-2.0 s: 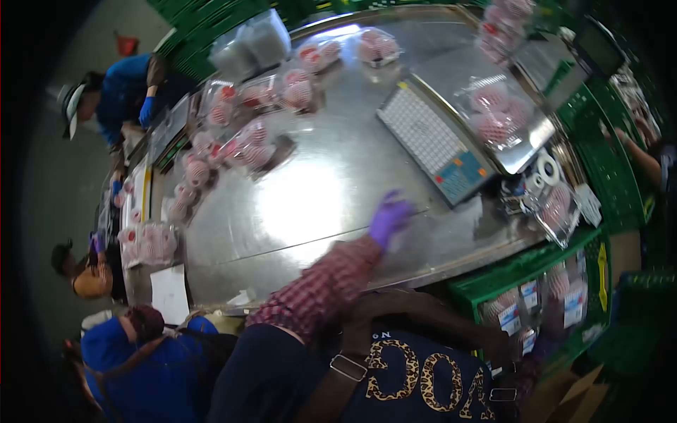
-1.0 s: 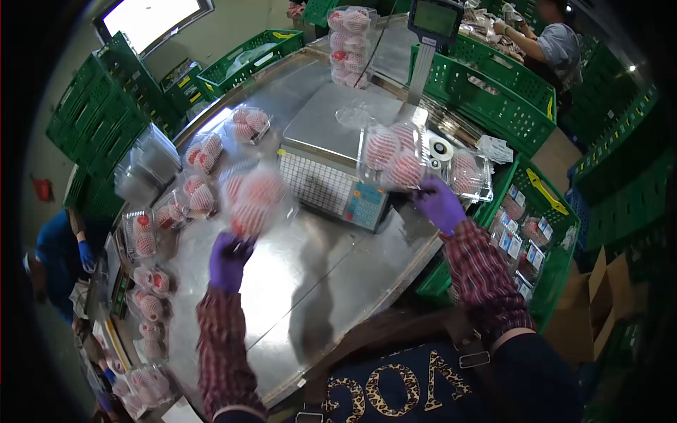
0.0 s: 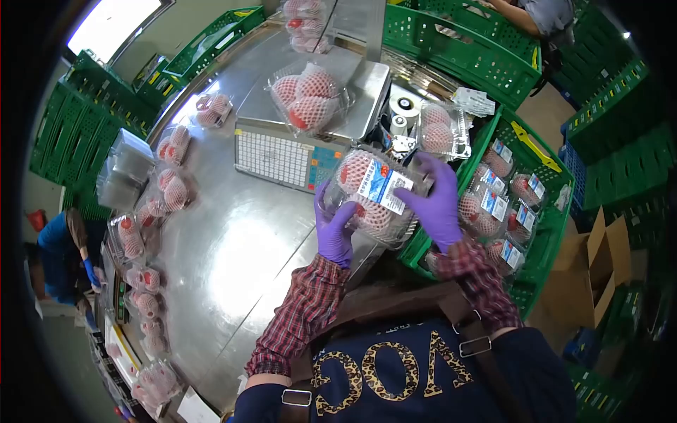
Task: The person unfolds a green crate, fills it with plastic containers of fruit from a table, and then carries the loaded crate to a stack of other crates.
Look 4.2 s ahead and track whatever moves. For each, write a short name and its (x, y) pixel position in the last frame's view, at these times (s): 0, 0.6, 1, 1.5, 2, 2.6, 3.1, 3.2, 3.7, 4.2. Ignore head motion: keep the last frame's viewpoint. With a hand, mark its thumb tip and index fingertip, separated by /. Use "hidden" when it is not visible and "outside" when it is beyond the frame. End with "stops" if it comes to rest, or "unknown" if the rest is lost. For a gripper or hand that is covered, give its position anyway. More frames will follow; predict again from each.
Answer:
clear clamshell of netted fruit: (307, 97) (307, 97) (307, 97) (309, 100) (389, 138) (351, 207) (442, 161) (483, 158) hidden hidden
clear clamshell of netted fruit: (144, 278) (144, 278) (144, 278) (155, 281) (283, 88) (331, 84) stops
left hand: (352, 206)/(332, 182) (231, 300)/(232, 295) (153, 283)/(146, 280) (142, 272)/(137, 274) (267, 110)/(264, 103) (313, 207)/(328, 193) (431, 179)/(405, 146) (465, 189)/(444, 147) (290, 272)/(296, 264) (177, 223)/(168, 221)
right hand: (408, 192)/(425, 164) (532, 211)/(522, 210) (438, 169)/(434, 156) (353, 100)/(353, 102) (428, 173)/(428, 164) (430, 162)/(438, 154) (481, 187)/(478, 169) (521, 187)/(502, 174) (537, 182)/(534, 182) (389, 159)/(385, 147)

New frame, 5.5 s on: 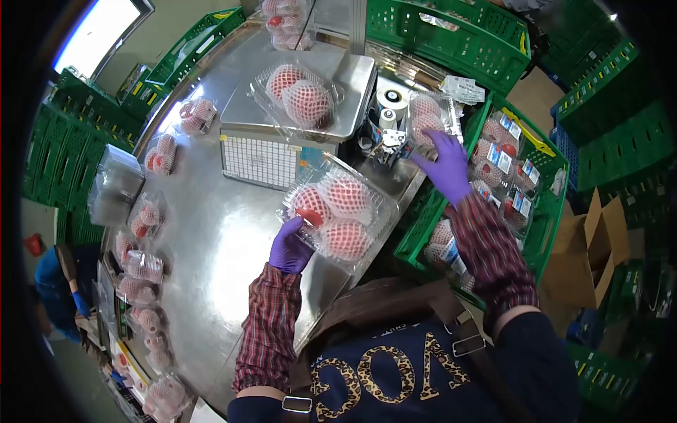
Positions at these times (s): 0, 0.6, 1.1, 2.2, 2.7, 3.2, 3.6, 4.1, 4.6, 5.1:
clear clamshell of netted fruit: (337, 215) (450, 216) hidden hidden hidden hidden hidden hidden hidden hidden
clear clamshell of netted fruit: (297, 96) (297, 96) (297, 96) (360, 156) (346, 222) (439, 191) hidden hidden hidden hidden
clear clamshell of netted fruit: (143, 265) (143, 265) (143, 265) (274, 107) (301, 109) (301, 109) (301, 109) (301, 109) (312, 120) (384, 168)
clear clamshell of netted fruit: hidden hidden (140, 298) (140, 298) (140, 298) (140, 298) (140, 298) (143, 297) (154, 207) (305, 104)
left hand: (298, 220)/(306, 208) (417, 246)/(397, 211) (190, 293)/(178, 289) (249, 145)/(257, 148) (309, 228)/(308, 201) (412, 217)/(393, 184) (230, 299)/(227, 294) (139, 306)/(134, 308) (134, 229)/(126, 224) (307, 175)/(310, 161)
right hand: (413, 158)/(420, 144) (472, 259)/(477, 233) (536, 281)/(545, 275) (410, 193)/(406, 178) (415, 152)/(422, 144) (463, 236)/(465, 218) (536, 238)/(534, 232) (414, 137)/(415, 127) (368, 140)/(358, 132) (409, 223)/(411, 210)

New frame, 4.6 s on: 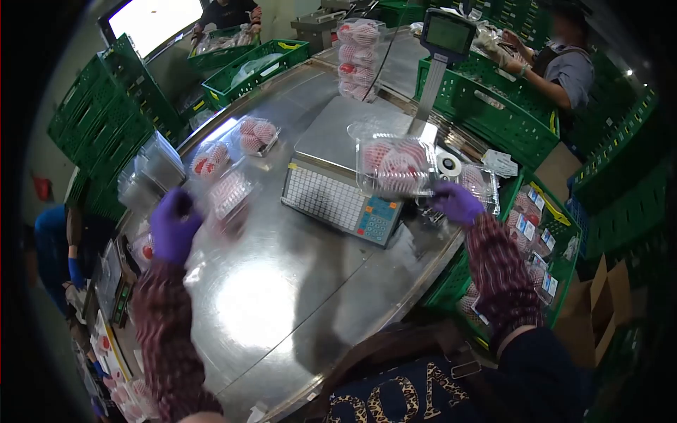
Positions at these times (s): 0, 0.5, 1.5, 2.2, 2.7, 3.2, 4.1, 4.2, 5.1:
clear clamshell of netted fruit: (396, 165) (459, 217) (510, 230) hidden hidden hidden hidden hidden hidden
clear clamshell of netted fruit: (225, 199) (387, 149) (387, 149) (387, 149) (387, 149) (387, 149) (398, 267) (391, 262) (558, 220)
clear clamshell of netted fruit: hidden hidden hidden (151, 365) (144, 358) (178, 301) (371, 132) stops
left hand: (197, 213)/(191, 204) (400, 211)/(396, 200) (491, 250)/(472, 217) (236, 336)/(235, 334) (156, 340)/(150, 345) (167, 329)/(168, 331) (369, 255)/(381, 238) (366, 265)/(372, 243) (492, 285)/(492, 253)
right hand: (440, 193)/(432, 185) (471, 265)/(472, 255) (537, 251)/(528, 243) (561, 257)/(565, 248) (430, 236)/(426, 229) (420, 177)/(420, 175) (460, 262)/(455, 248) (462, 225)/(466, 211) (571, 238)/(572, 230)

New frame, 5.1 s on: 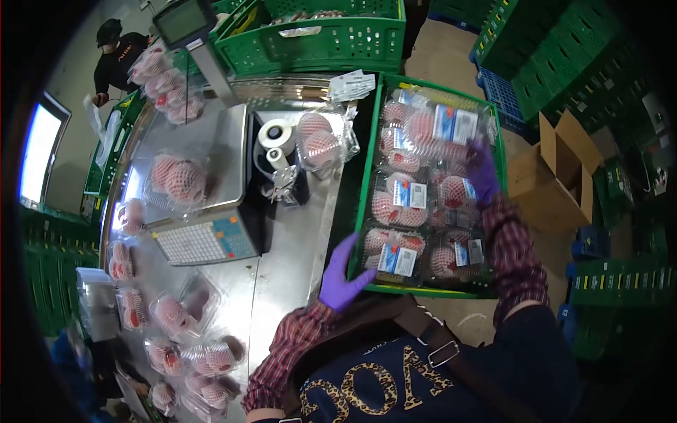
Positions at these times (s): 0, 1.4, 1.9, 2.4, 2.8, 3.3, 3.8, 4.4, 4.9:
green crate of labeled fruit packs: (428, 188) (437, 203) (434, 198) (505, 229) (552, 301) (583, 347) (593, 367) (608, 365) (620, 354)
left hand: (369, 275)/(350, 237) (428, 306)/(433, 295) (426, 320)/(435, 309) (438, 304)/(439, 308) (509, 325)/(500, 323) (596, 320)/(592, 318) (619, 336)/(623, 327) (633, 338)/(636, 332) (640, 329)/(641, 327)
right hand: (470, 146)/(470, 133) (478, 103)/(475, 95) (452, 96)/(455, 103) (566, 185)/(560, 187) (598, 313)/(595, 313) (587, 387)/(583, 387) (582, 408)/(578, 410) (594, 402)/(590, 403) (612, 386)/(609, 388)

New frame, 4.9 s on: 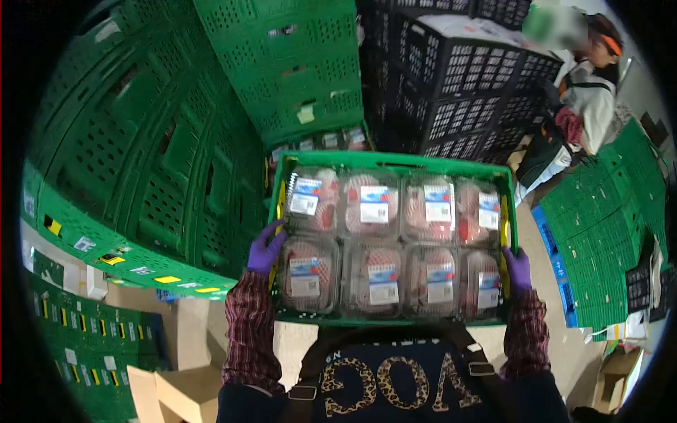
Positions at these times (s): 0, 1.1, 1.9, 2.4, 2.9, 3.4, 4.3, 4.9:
green crate of labeled fruit packs: (391, 239) (318, 157) (320, 160) (323, 164) (328, 166) (328, 166) hidden hidden
left hand: (282, 233)/(280, 222) (249, 134)/(248, 138) (267, 150)/(260, 148) (268, 164)/(260, 160) (320, 395)/(314, 397) (317, 386)/(314, 382) outside outside
right hand: (503, 252)/(505, 257) (387, 118)/(388, 127) (380, 135)/(386, 134) (386, 140)/(394, 138) (424, 237)/(428, 237) (402, 299)/(403, 296) outside outside

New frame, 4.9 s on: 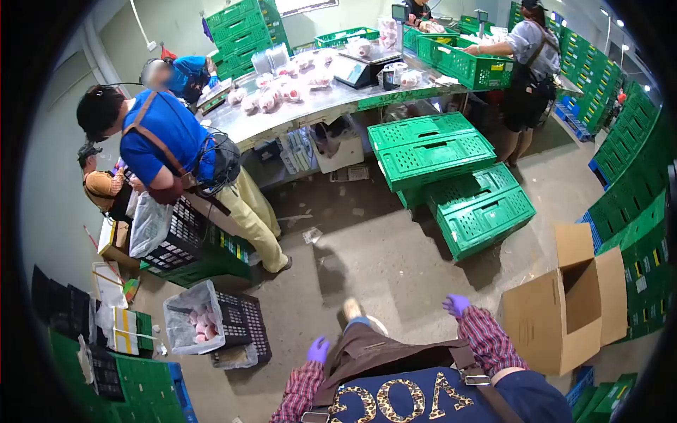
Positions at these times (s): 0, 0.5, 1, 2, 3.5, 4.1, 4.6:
green folding crate: (431, 146) (431, 146) (432, 139) (443, 118) (451, 89) (446, 97) (408, 80)
left hand: (326, 342)/(324, 337) (276, 237)/(277, 240) (333, 147)/(334, 151) (411, 128)/(415, 129) (418, 87)/(420, 86) (416, 86)/(418, 86) (388, 82)/(391, 85)
right hand: (448, 296)/(444, 298) (415, 175)/(414, 182) (436, 135)/(440, 143) (462, 123)/(464, 125) (491, 91)/(494, 96) (424, 121)/(430, 125) (385, 104)/(387, 105)

